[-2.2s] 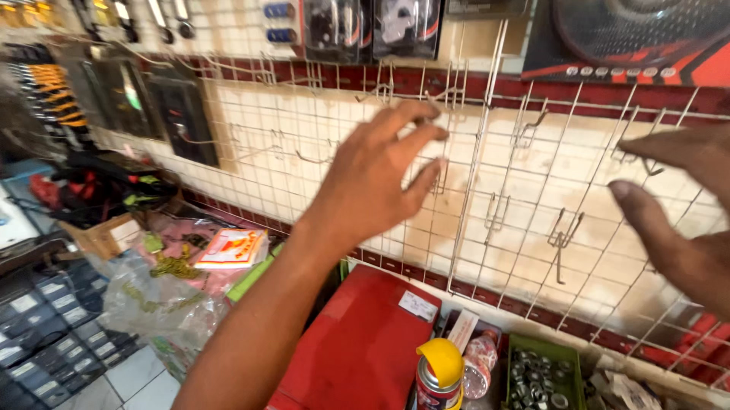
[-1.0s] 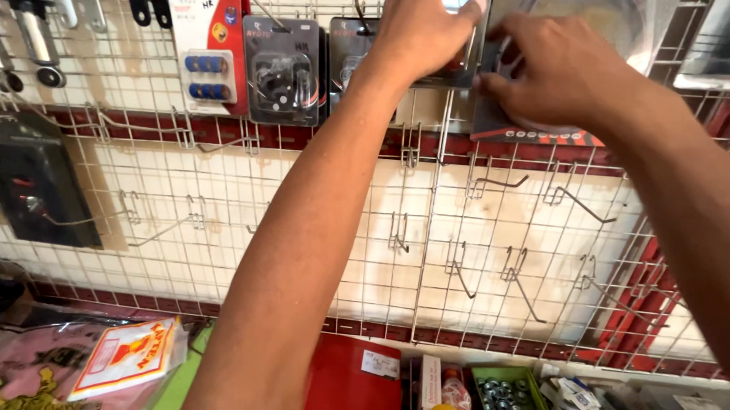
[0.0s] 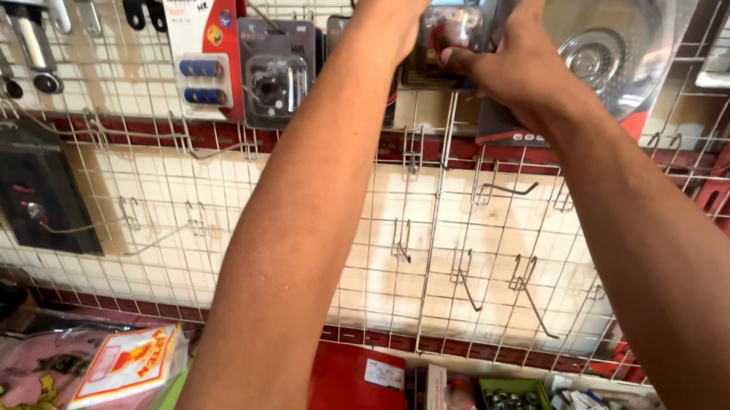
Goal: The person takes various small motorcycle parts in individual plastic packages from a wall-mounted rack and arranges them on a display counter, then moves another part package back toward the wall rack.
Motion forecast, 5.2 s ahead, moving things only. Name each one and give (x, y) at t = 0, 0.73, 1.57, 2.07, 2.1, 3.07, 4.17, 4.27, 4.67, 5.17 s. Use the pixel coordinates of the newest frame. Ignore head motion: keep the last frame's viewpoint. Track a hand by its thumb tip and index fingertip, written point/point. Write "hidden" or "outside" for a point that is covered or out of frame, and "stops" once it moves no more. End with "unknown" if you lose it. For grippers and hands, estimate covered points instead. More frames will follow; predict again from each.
gray MOS blister pack with red part: (446, 34) (462, 22) outside (471, 3) (472, 5) (454, 124) (641, 267) (620, 314) outside hidden
right hand: (448, 53)/(498, 10) (463, 43)/(473, 8) (473, 15)/outside (475, 15)/outside (476, 17)/outside (464, 102)/(457, 91) (477, 170)/(492, 78) (464, 215)/(484, 110) outside/(416, 299) unknown

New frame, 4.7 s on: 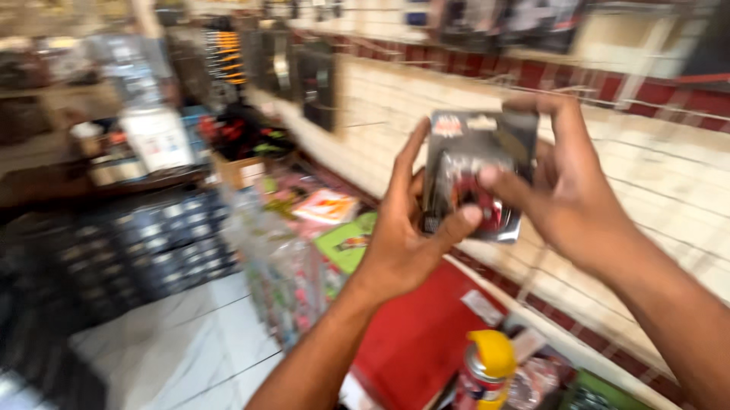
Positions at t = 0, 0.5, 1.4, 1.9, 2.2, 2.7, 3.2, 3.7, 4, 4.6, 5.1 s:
gray MOS blister pack with red part: (477, 177) (306, 312) outside hidden hidden hidden hidden hidden hidden hidden hidden
left hand: (474, 214)/(422, 123) (311, 343)/(278, 289) outside unknown
right hand: (483, 175)/(509, 112) (309, 317)/(309, 247) outside outside unknown

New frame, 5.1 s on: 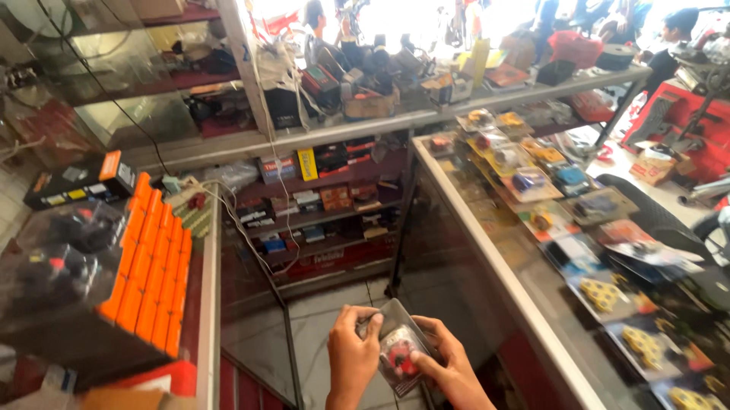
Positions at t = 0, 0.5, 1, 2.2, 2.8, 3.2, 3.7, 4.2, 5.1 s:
gray MOS blister pack with red part: (398, 347) (351, 279) (361, 204) (409, 164) (431, 157) stops
left hand: (377, 317)/(374, 317) (316, 247)/(323, 253) (337, 173)/(336, 174) (392, 117)/(393, 125) (415, 112)/(417, 114) (418, 117)/(422, 120) stops
right hand: (413, 358)/(409, 323) (370, 269)/(362, 269) (380, 190)/(376, 188) (411, 144)/(408, 144) (426, 137)/(436, 138) (427, 138)/(432, 142) (430, 135)/(431, 141) (425, 136)/(427, 141) (420, 132)/(425, 137)

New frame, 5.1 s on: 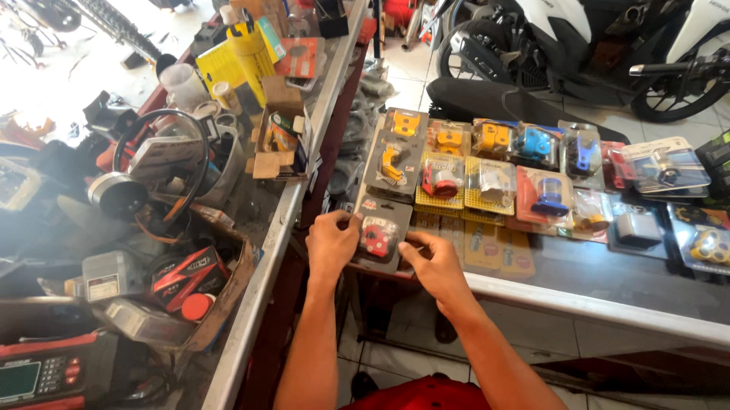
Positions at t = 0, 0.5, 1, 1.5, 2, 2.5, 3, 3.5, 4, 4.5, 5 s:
left hand: (359, 215)/(354, 221) (359, 217)/(354, 223) (363, 218)/(359, 221) (361, 221)/(356, 228) (358, 224)/(352, 231) (424, 235)/(418, 224) (457, 203)/(456, 174) (453, 195)/(452, 175) (455, 194)/(451, 175) (508, 214)/(508, 187) outside
right hand: (401, 246)/(398, 238) (406, 238)/(402, 228) (404, 237)/(398, 233) (408, 236)/(400, 230) (411, 238)/(406, 229) (481, 270)/(482, 250) (544, 267)/(550, 241) (483, 200)/(474, 176) (483, 202)/(477, 174) (535, 243)/(541, 210) outside

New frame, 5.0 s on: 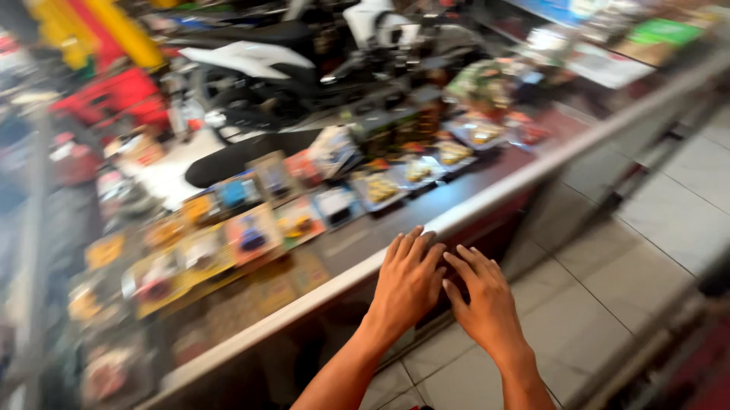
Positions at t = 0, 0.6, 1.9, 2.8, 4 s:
left hand: (439, 270)/(440, 245) (616, 263)/(633, 240) outside outside outside
right hand: (447, 283)/(449, 253) (628, 279)/(650, 257) outside outside outside

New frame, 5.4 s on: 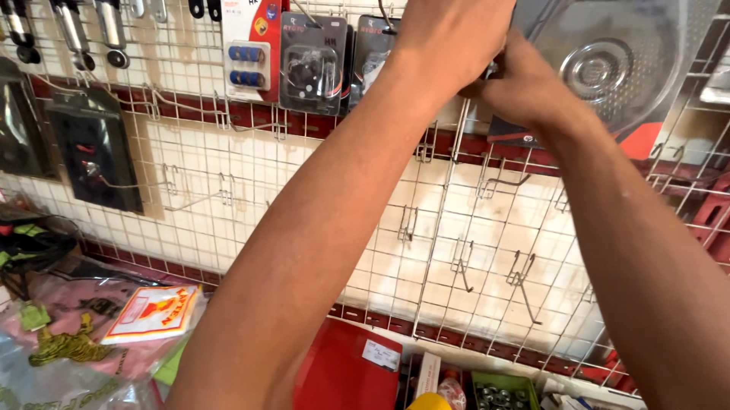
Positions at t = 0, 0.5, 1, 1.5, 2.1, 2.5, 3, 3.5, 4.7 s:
gray motorcycle parts blister pack with red plate: (488, 71) (478, 92) (486, 38) (491, 5) (508, 0) (505, 35) (454, 202) (279, 371) hidden
left hand: (487, 21)/(489, 8) (498, 25)/(497, 11) (466, 24)/outside outside (457, 6)/outside (483, 13)/(462, 14) (460, 215)/(448, 193) (277, 393)/(270, 356) unknown
right hand: (458, 91)/(471, 46) (457, 59)/(475, 44) (460, 55)/(491, 10) (505, 27)/outside (516, 9)/outside (530, 43)/(537, 3) (484, 214)/(498, 173) (299, 386)/(300, 308) unknown

